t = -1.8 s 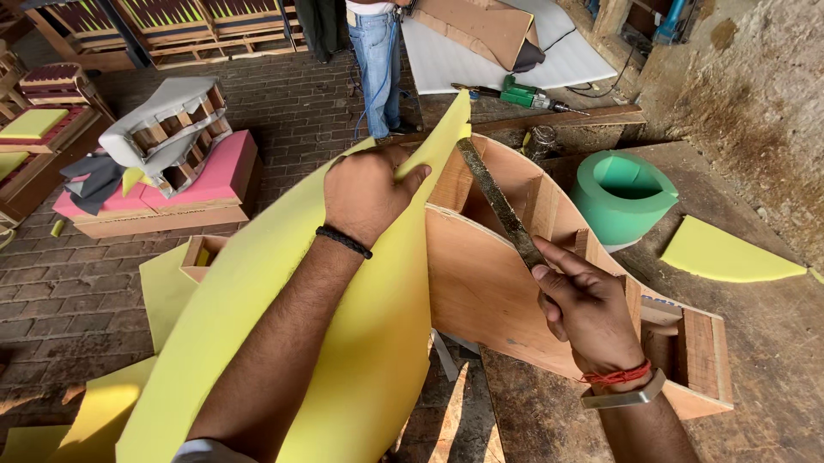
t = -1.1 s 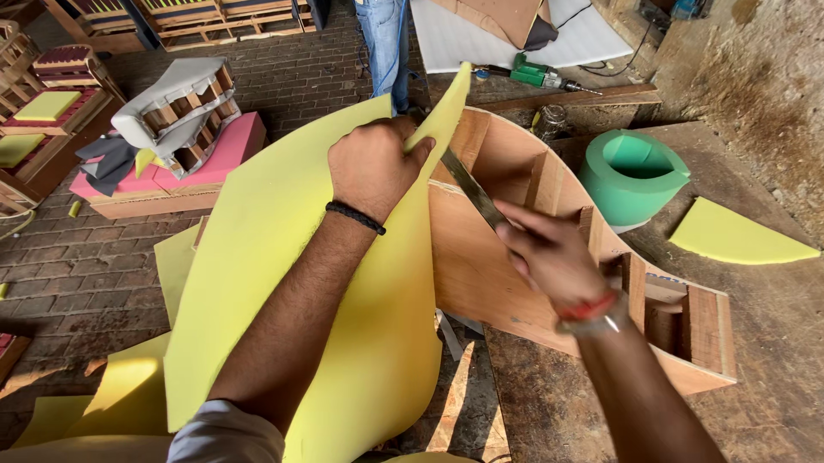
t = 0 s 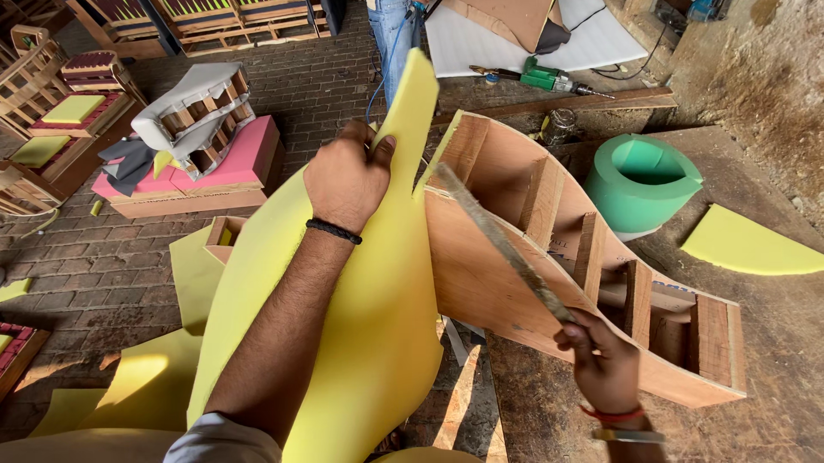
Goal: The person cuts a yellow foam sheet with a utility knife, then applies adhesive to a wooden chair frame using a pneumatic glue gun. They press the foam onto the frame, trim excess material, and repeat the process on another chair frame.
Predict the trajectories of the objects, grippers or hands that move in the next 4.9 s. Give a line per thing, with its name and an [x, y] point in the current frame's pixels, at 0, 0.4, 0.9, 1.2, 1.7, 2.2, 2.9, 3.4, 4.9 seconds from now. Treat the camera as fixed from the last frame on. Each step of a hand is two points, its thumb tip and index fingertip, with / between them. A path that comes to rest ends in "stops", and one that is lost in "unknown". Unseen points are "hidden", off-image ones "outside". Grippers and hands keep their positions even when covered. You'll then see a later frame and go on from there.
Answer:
large yellow foam sheet: [345, 289] [350, 298] [356, 297] [356, 297] [348, 302] [339, 310] [323, 332] [306, 342] [129, 302]
long metal knife blade: [507, 251] [466, 247] [451, 247] [453, 257] [459, 273] [473, 296] [484, 319] [489, 328] [362, 290]
left hand: [389, 140]/[373, 144] [389, 139]/[370, 145] [387, 146]/[369, 152] [380, 146]/[361, 154] [356, 154]/[335, 159] [324, 166]/[308, 170] [258, 201]/[245, 207] [238, 218]/[224, 223] [135, 298]/[137, 291]
right hand: [567, 325]/[565, 308] [505, 305]/[506, 298] [498, 309]/[501, 299] [493, 301]/[496, 295] [487, 304]/[492, 300] [504, 322]/[505, 317] [518, 337]/[517, 336] [523, 339]/[524, 343] [382, 308]/[384, 312]

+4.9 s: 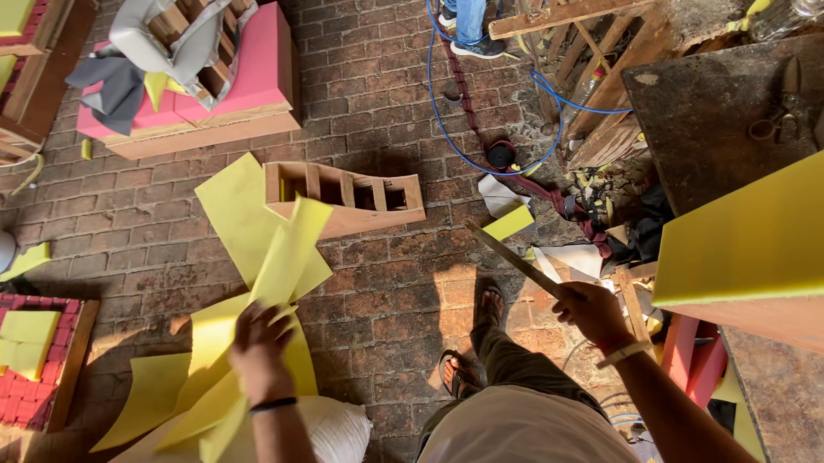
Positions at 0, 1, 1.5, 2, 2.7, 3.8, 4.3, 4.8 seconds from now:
long metal knife blade: [519, 264] [624, 191] [720, 155] hidden hidden hidden hidden hidden
curved wooden chair frame: [753, 264] [753, 264] [753, 264] [753, 264] outside outside outside outside
right hand: [560, 291]/[554, 291] [630, 242]/[619, 244] [688, 208]/[678, 209] [636, 385]/[636, 382] outside outside [724, 390]/[761, 402] [684, 358]/[706, 369]

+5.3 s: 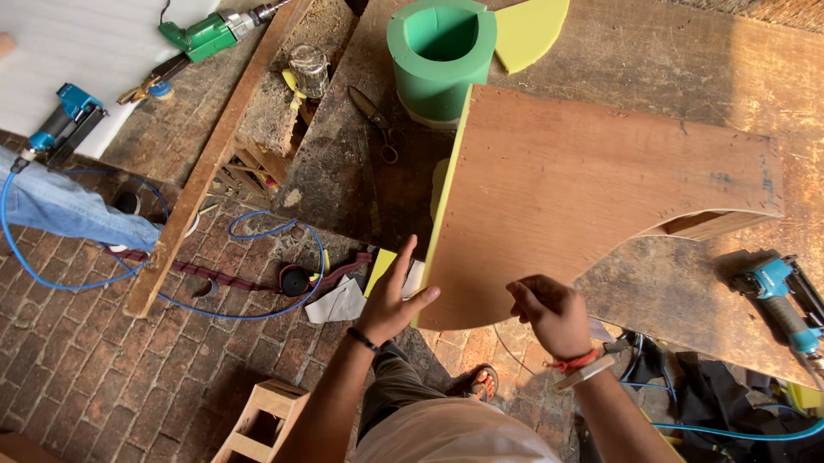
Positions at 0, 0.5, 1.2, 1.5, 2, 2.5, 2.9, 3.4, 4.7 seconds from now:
curved wooden chair frame: [573, 186] [556, 201] stops
metal glue spray gun: [306, 75] [306, 75] [319, 80] [284, 77] [234, 135] [442, 268] [593, 177] [507, 242] [715, 288]
blue spray gun air hose: [264, 226] [264, 226] [271, 267] [274, 285] [262, 327] [386, 427] [398, 417] [379, 414] [416, 407]
left hand: [436, 291]/[411, 240] [363, 194]/[351, 178] [337, 100]/[305, 63] [306, 98]/[266, 53] [269, 162]/[212, 60] [444, 304]/[363, 212] [389, 415]/[370, 421] [316, 358]/[302, 378] [379, 346]/[358, 362]
right hand: [516, 287]/[512, 289] [470, 198]/[471, 204] [473, 229]/[476, 235] [469, 227]/[472, 233] [405, 239]/[409, 224] [428, 307]/[467, 262] [537, 233]/[552, 201] [490, 289]/[505, 261] [642, 319]/[651, 309]

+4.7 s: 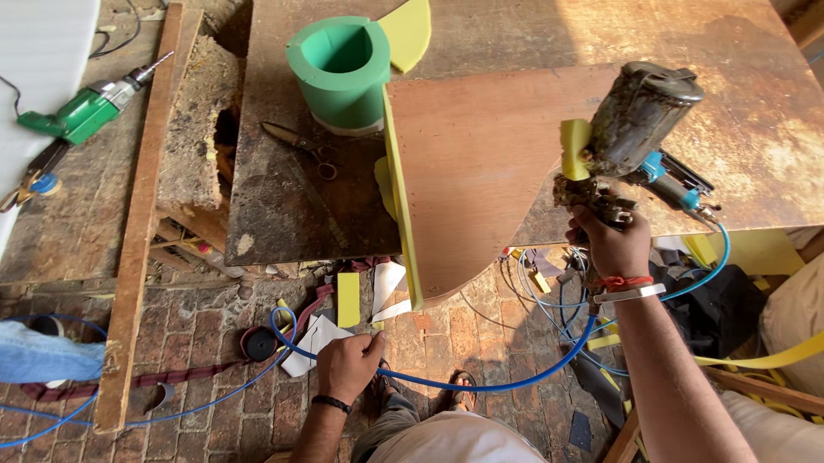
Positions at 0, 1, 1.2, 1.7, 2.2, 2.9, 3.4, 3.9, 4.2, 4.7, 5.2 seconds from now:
metal glue spray gun: [615, 157] [519, 244] [507, 214] [525, 228] [609, 210] [670, 213] [561, 201] [424, 158] [260, 144] [222, 143] [234, 147]
blue spray gun air hose: [431, 385] [428, 410] [424, 414] [416, 397] [442, 397] [457, 394] [418, 378] [308, 337] [173, 315] [232, 288] [256, 312]
left hand: [382, 333]/[368, 358] [370, 359]/[358, 384] [360, 361]/[350, 386] [368, 347]/[360, 371] [391, 333]/[375, 358] [410, 333]/[394, 357] [376, 335]/[361, 362] [342, 299]/[344, 276] [287, 237]/[281, 218] [239, 208]/[239, 196] [243, 207]/[239, 203]
right hand: [579, 208]/[581, 199] [519, 305]/[515, 296] [504, 279]/[503, 266] [523, 285]/[520, 274] [580, 274]/[578, 267] [622, 266]/[617, 261] [549, 267]/[544, 259] [406, 218]/[420, 192] [260, 227]/[273, 183] [344, 265]/[347, 255] [336, 240]/[339, 231]

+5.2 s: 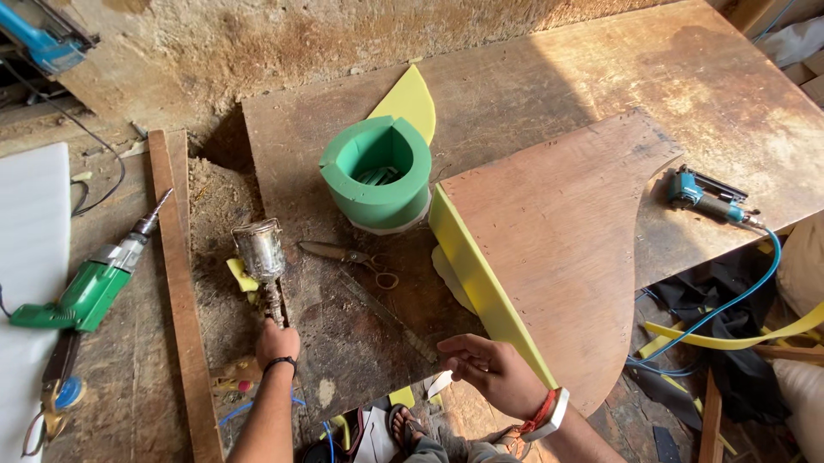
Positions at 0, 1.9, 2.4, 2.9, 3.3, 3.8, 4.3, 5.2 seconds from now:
wedge-shaped yellow foam piece: [411, 103] [461, 78] [615, 250] [565, 286] [559, 295] [531, 280] [537, 283] [547, 286]
blue spray gun air hose: [324, 437] hidden [270, 436] stops
left hand: [286, 328]/[277, 323] [460, 104]/[454, 94] [563, 310]/[552, 271] [511, 349]/[511, 350] [511, 351]/[506, 349] [487, 342]/[478, 338] [493, 343]/[485, 339] [504, 345]/[483, 331]

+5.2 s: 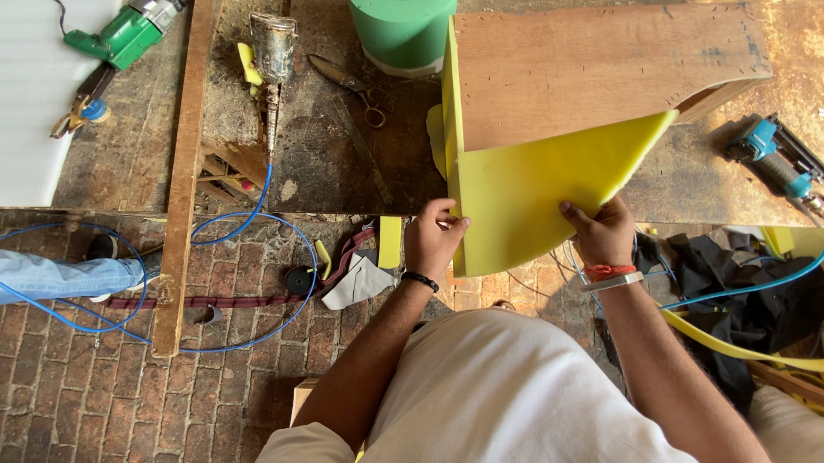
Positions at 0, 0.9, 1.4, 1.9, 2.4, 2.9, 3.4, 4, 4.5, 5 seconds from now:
wedge-shaped yellow foam piece: [541, 186] [518, 195] [491, 195] [488, 197] [486, 196] [489, 197] [486, 201] [508, 196] [517, 200] [550, 199]
left hand: [465, 222]/[451, 202] [525, 224]/[510, 181] [550, 196]/[541, 157] [544, 175]/[539, 144] [545, 173]/[539, 144] [555, 179]/[549, 145] [586, 188]/[590, 157] [487, 216]/[461, 169] [464, 197]/[457, 158] [394, 252]/[401, 247]
right hand: [566, 202]/[572, 193] [597, 186]/[600, 176] [609, 178]/[608, 171] [598, 153]/[595, 149] [592, 151]/[589, 148] [613, 141]/[604, 139] [604, 151]/[597, 148] [605, 173]/[585, 156] [541, 199]/[543, 171] [426, 202]/[467, 150]

